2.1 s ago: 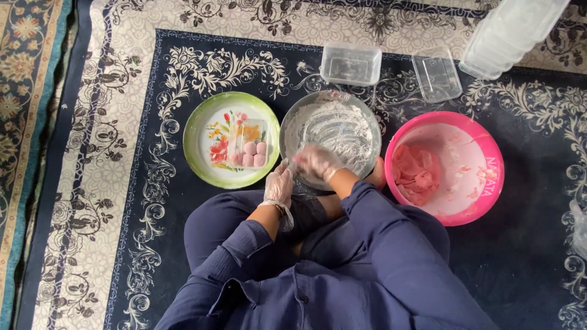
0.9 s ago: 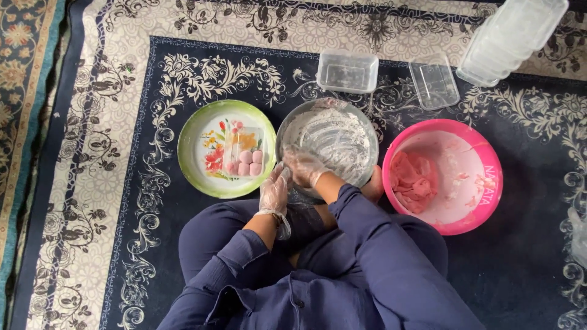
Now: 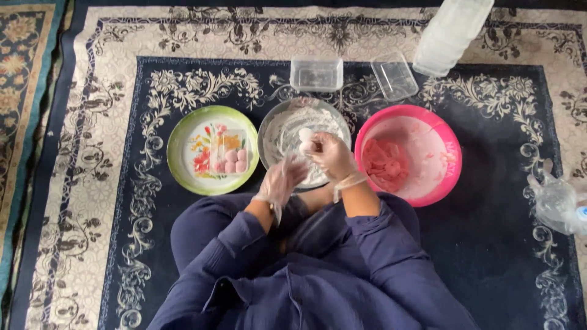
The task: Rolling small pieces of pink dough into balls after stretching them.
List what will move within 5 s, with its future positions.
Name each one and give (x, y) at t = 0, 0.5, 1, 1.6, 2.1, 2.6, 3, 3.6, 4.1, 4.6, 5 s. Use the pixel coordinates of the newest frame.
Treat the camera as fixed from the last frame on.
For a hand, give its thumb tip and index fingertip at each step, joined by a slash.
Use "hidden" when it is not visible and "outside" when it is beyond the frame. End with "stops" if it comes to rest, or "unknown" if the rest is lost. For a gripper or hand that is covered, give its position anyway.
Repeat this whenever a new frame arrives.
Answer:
flour-coated pink dough ball: (307, 147) (316, 170) hidden hidden hidden hidden hidden hidden hidden (307, 198) hidden
left hand: (283, 161)/(295, 156) (309, 157)/(317, 155) (288, 156)/(322, 149) (266, 147)/(313, 143) (255, 157)/(303, 151) (257, 154)/(309, 145) (266, 159)/(320, 152) (266, 154)/(315, 149) (289, 171)/(299, 141) (301, 160)/(319, 172) (249, 170)/(239, 178)
right hand: (307, 147)/(312, 146) (307, 164)/(315, 138) (296, 181)/(300, 152) (290, 214)/(288, 173) (279, 225)/(282, 181) (284, 228)/(285, 180) (279, 220)/(286, 170) (282, 231)/(283, 182) (276, 242)/(285, 184) (287, 218)/(298, 169) (359, 253)/(418, 267)

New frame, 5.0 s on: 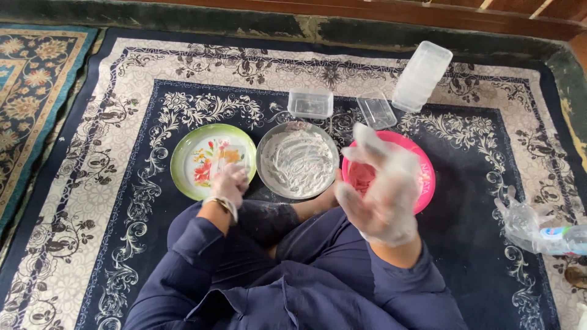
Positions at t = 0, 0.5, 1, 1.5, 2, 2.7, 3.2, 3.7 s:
left hand: (241, 166)/(231, 172) (209, 173)/(212, 168) (206, 165)/(206, 168) (220, 179)/(215, 170) (226, 174)/(230, 176) (239, 169)/(228, 165) (286, 193)/(289, 187) (275, 185)/(277, 181)
right hand: (334, 180)/(377, 153) (313, 192)/(311, 178) (312, 193)/(316, 179) (312, 202)/(314, 192) (304, 204)/(307, 192) (320, 188)/(319, 183) (359, 200)/(362, 175) (371, 189)/(370, 188)

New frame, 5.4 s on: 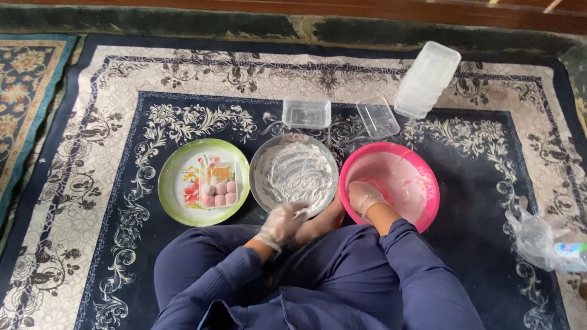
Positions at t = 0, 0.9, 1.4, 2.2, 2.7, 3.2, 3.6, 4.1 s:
small piece of pink dough: hidden (365, 198) (408, 178) (312, 218) (304, 217) (296, 216) hidden hidden
left hand: (306, 217)/(308, 205) (345, 217)/(351, 195) (349, 201)/(355, 196) (318, 223)/(309, 207) (299, 223)/(297, 195) (283, 221)/(304, 183) (231, 185)/(294, 178) (225, 207)/(269, 157)
right hand: (368, 198)/(376, 197) (355, 200)/(358, 198) (413, 176)/(418, 168) (302, 200)/(313, 166) (276, 214)/(280, 179) (271, 228)/(287, 174) (241, 292)/(243, 216) (236, 300)/(233, 220)

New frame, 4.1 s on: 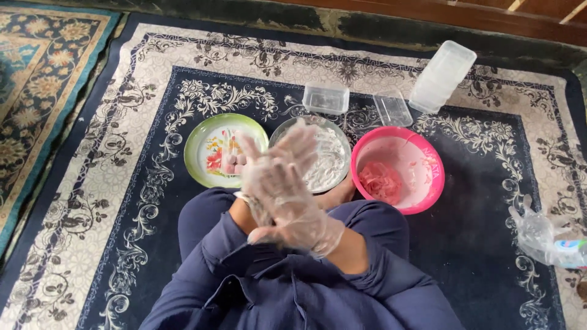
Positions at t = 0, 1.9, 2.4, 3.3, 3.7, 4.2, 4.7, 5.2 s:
small piece of pink dough: hidden hidden (306, 181) (307, 171) (301, 191) (272, 178) (274, 172) (299, 190)
left hand: (248, 159)/(290, 121) (249, 152)/(293, 188) (304, 171)/(307, 174) (300, 174)/(299, 171) (307, 193)/(302, 193) (271, 173)/(270, 174) (278, 173)/(281, 161) (307, 179)/(302, 193)
right hand: (250, 243)/(254, 171) (276, 224)/(284, 164) (300, 192)/(304, 169) (321, 184)/(317, 167) (309, 197)/(307, 192) (401, 157)/(405, 163) (412, 158)/(436, 129) (292, 205)/(295, 194)

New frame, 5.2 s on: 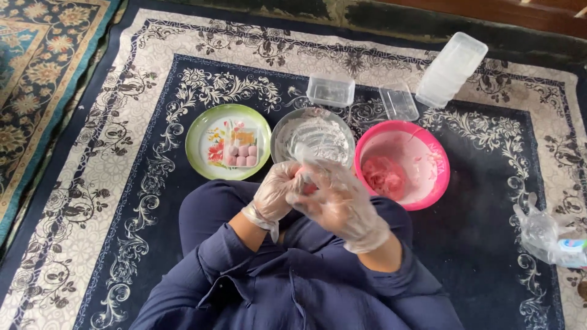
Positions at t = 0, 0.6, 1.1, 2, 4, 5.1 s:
small piece of pink dough: (305, 182) (315, 169) (315, 177) (312, 173) hidden hidden
left hand: (314, 171)/(308, 185) (313, 178)/(305, 162) (313, 178)/(308, 185) (312, 176)/(315, 182) (277, 154)/(302, 145) (249, 149)/(291, 147)
right hand: (298, 198)/(302, 186) (312, 176)/(314, 169) (309, 177)/(308, 181) (307, 170)/(305, 164) (254, 232)/(252, 180) (247, 253)/(252, 174)

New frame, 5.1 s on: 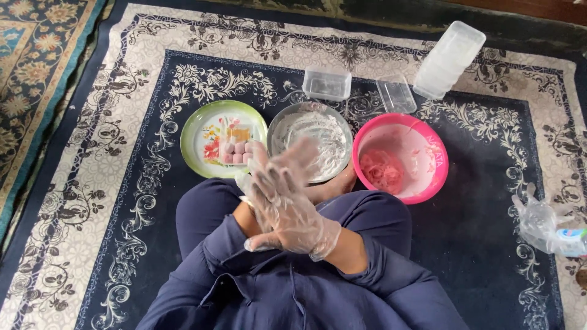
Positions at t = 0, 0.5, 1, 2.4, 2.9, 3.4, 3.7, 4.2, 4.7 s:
small piece of pink dough: hidden hidden hidden hidden (321, 175) (316, 169) (311, 171) (318, 163) (302, 173)
left hand: (245, 147)/(289, 144) (249, 197)/(275, 142) (303, 172)/(311, 163) (259, 147)/(293, 121) (320, 194)/(318, 157) (287, 160)/(283, 126) (313, 182)/(311, 173) (298, 166)/(304, 169) (306, 175)/(305, 170)
right hand: (245, 253)/(249, 172) (275, 223)/(300, 159) (258, 215)/(261, 159) (329, 186)/(299, 143) (337, 157)/(327, 106) (311, 170)/(312, 166) (314, 172)/(317, 171) (324, 157)/(331, 154) (307, 178)/(311, 162)

